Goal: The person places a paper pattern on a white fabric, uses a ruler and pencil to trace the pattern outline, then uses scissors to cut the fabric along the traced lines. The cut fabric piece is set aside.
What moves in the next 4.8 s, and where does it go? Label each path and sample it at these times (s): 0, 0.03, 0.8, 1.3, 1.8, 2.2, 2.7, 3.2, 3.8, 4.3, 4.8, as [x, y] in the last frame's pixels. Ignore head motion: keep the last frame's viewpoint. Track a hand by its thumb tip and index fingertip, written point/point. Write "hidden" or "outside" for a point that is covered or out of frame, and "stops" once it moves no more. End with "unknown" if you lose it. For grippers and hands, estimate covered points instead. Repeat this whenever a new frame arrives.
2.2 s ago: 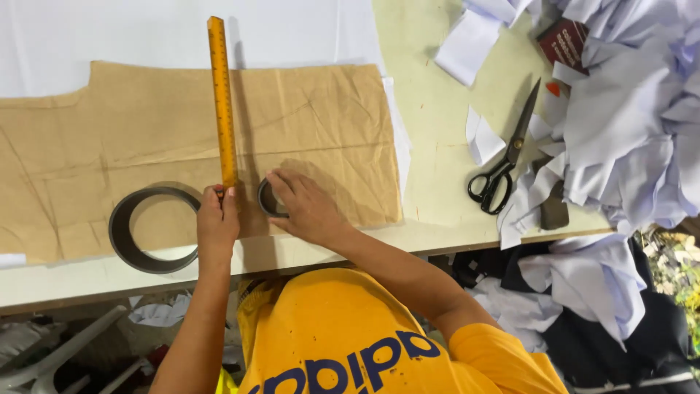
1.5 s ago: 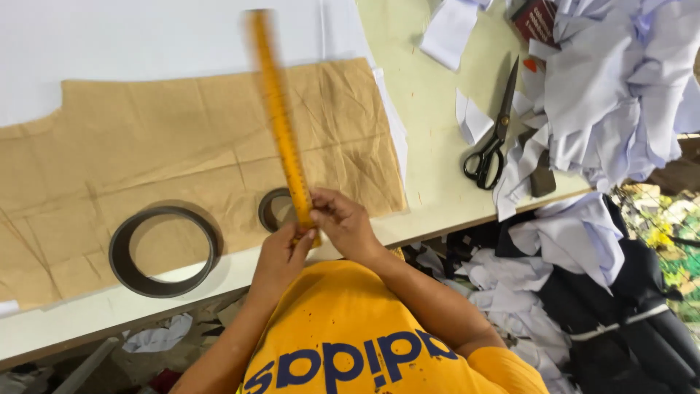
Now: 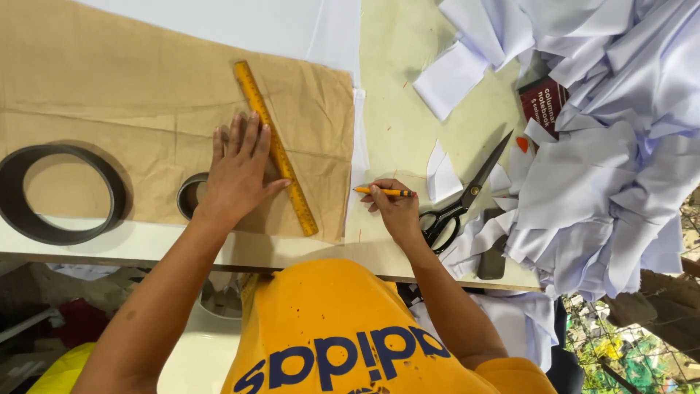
orange pencil: [383, 192] [383, 191] [377, 186] [370, 183] [371, 137] [319, 106] [332, 95] [327, 77] [334, 111] [341, 137] [342, 140]
brown paper pattern: [87, 120] [87, 120] [87, 120] [87, 119] [86, 122] [71, 118] [74, 118] [79, 120] [75, 117] stops
left hand: [289, 186]/[267, 129] [289, 185]/[268, 128] [292, 185]/[269, 127] [291, 185]/[269, 127] [286, 178]/[265, 120] [284, 165]/[263, 105] [282, 162]/[264, 101] unknown
right hand: [371, 185]/[370, 185] [370, 185]/[369, 186] [362, 180]/[362, 182] [355, 179]/[354, 178] [350, 139]/[350, 132] [312, 111]/[310, 99] [321, 96]/[324, 91] [327, 85]/[318, 86] [310, 127]/[322, 125] [315, 147]/[324, 145] [330, 132]/[332, 135]

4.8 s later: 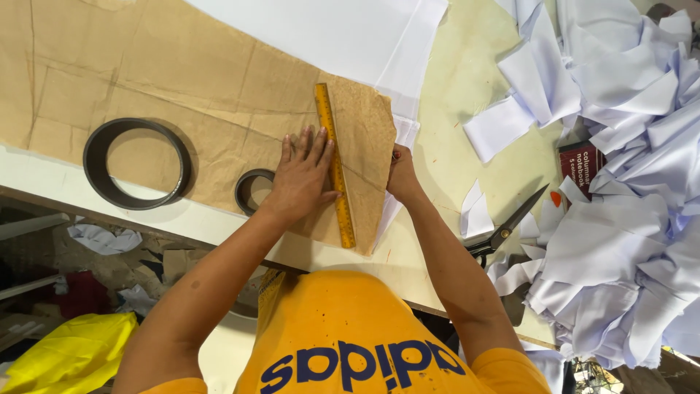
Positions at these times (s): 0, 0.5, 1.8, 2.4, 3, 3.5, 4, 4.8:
yellow ruler: [335, 165] [336, 165] [342, 185] [349, 202] [354, 206] [354, 206] [354, 206] [336, 223]
orange pencil: [389, 163] [390, 166] [392, 221] [395, 229] [396, 245] [393, 253] [380, 273] [376, 291]
left hand: [339, 197]/[332, 142] [342, 196]/[332, 141] [349, 217]/[338, 165] [350, 233]/[345, 180] [349, 237]/[351, 184] [350, 240]/[355, 188] [350, 239]/[355, 188] [307, 243]/[322, 212]
right hand: [379, 154]/[380, 157] [364, 167]/[372, 168] [375, 219]/[376, 220] [376, 227]/[378, 224] [377, 243]/[379, 238] [374, 246]/[376, 241] [373, 267]/[373, 265] [356, 287]/[359, 286]

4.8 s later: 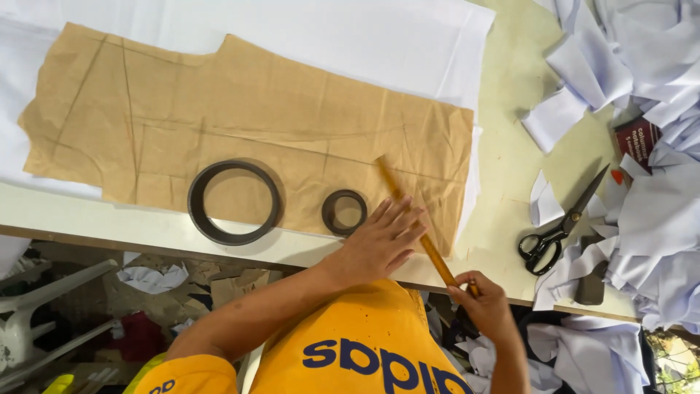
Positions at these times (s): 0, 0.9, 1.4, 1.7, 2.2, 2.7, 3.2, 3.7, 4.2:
yellow ruler: [421, 230] [354, 140] stops
orange pencil: [472, 288] [373, 192] [245, 142] [240, 143] [325, 54] [366, 47] [371, 62] hidden hidden
brown paper pattern: [246, 137] [246, 137] [246, 137] [246, 137] [246, 137] [259, 133] [263, 136] [268, 135] [268, 141]
left hand: [414, 253]/[429, 222] [358, 194]/[364, 173] [249, 144]/[258, 136] [236, 144]/[249, 133] [323, 98]/[339, 84] [349, 86]/[368, 74] [371, 92]/[386, 80] [352, 83]/[355, 87] [383, 89]/[380, 91]
right hand: [451, 288]/[453, 285] [367, 193]/[367, 181] [330, 181]/[340, 161] [365, 150]/[396, 131] [342, 149]/[391, 136] stops

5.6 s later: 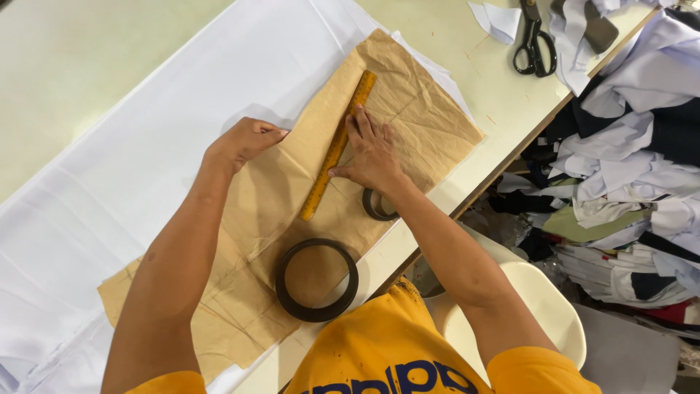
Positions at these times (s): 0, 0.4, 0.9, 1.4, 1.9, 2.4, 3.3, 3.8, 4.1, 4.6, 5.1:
orange pencil: hidden [237, 171] [264, 142] [232, 163] [198, 188] [161, 214] hidden hidden hidden hidden hidden
brown paper pattern: [279, 213] [282, 221] [283, 215] [281, 224] [279, 220] [277, 227] [276, 229] [283, 217] stops
left hand: [282, 132]/[280, 132] [242, 162]/[241, 167] [286, 145]/[286, 143] [275, 170]/[282, 171] [173, 209]/[181, 209] [154, 226]/[160, 219] [154, 242]/[159, 246] [204, 172]/[207, 175] [232, 163]/[235, 161] [267, 169]/[278, 170] [255, 183]/[243, 183]
right hand: [324, 178]/[347, 119] [320, 183]/[346, 124] [318, 190]/[340, 130] [319, 190]/[340, 132] [318, 188]/[342, 131] [308, 200]/[338, 145] [298, 216]/[329, 163] [297, 217]/[329, 164] [299, 217]/[331, 164] stops

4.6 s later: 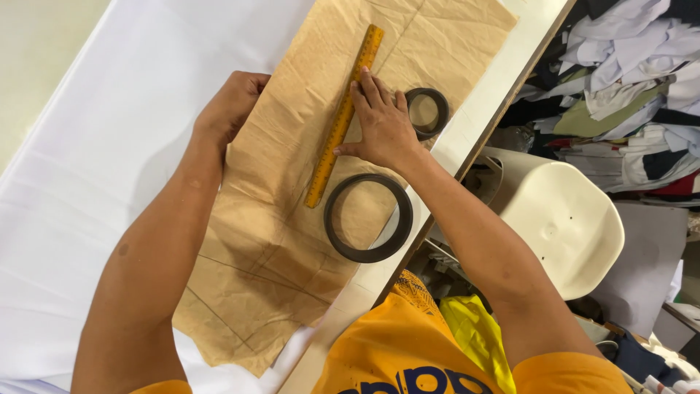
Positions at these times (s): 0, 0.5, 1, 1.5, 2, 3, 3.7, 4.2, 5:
yellow ruler: [343, 116] [343, 116] [343, 116] [336, 145] [331, 153] [331, 153] [331, 153] [316, 183] [303, 208]
brown paper pattern: [312, 170] [311, 170] [308, 174] [309, 175] [308, 178] [306, 186] [306, 193] [307, 190] [305, 196]
left hand: [285, 104]/[297, 102] [272, 126]/[261, 127] [260, 139]/[254, 140] [251, 142]/[255, 142] [252, 147]/[244, 141] [223, 206]/[228, 197] [228, 238]/[231, 232] [219, 250]/[226, 241] [216, 266]/[220, 256]
right hand: [334, 155]/[354, 82] [333, 153]/[353, 81] [327, 165]/[351, 89] [318, 192]/[345, 121] [315, 190]/[344, 118] [308, 203]/[336, 133] [300, 229]/[327, 159] [288, 245]/[317, 176] [280, 259]/[308, 193]

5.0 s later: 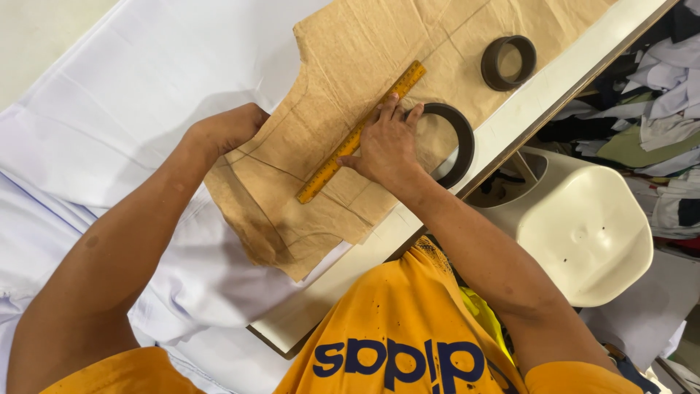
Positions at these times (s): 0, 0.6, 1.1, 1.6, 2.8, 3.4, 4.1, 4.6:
yellow ruler: [361, 132] [361, 132] [361, 132] [355, 134] [339, 181] stops
orange pencil: hidden hidden hidden [115, 262] [281, 293] [239, 241] [294, 230] [333, 222]
brown paper pattern: [380, 105] [381, 107] [383, 107] [384, 112] [384, 112] [387, 99] [394, 101] [396, 100]
left hand: [278, 150]/[281, 146] [266, 161]/[269, 164] [239, 182]/[242, 186] [126, 297]/[122, 274] [318, 297]/[297, 289] [283, 237]/[258, 238] [364, 213]/[354, 196] [341, 239]/[325, 216]
right hand: [335, 165]/[379, 109] [334, 167]/[379, 110] [334, 168]/[378, 110] [362, 133]/[369, 110] [365, 188]/[342, 161] [368, 210]/[333, 175] [375, 200]/[332, 175] [368, 200]/[337, 177]

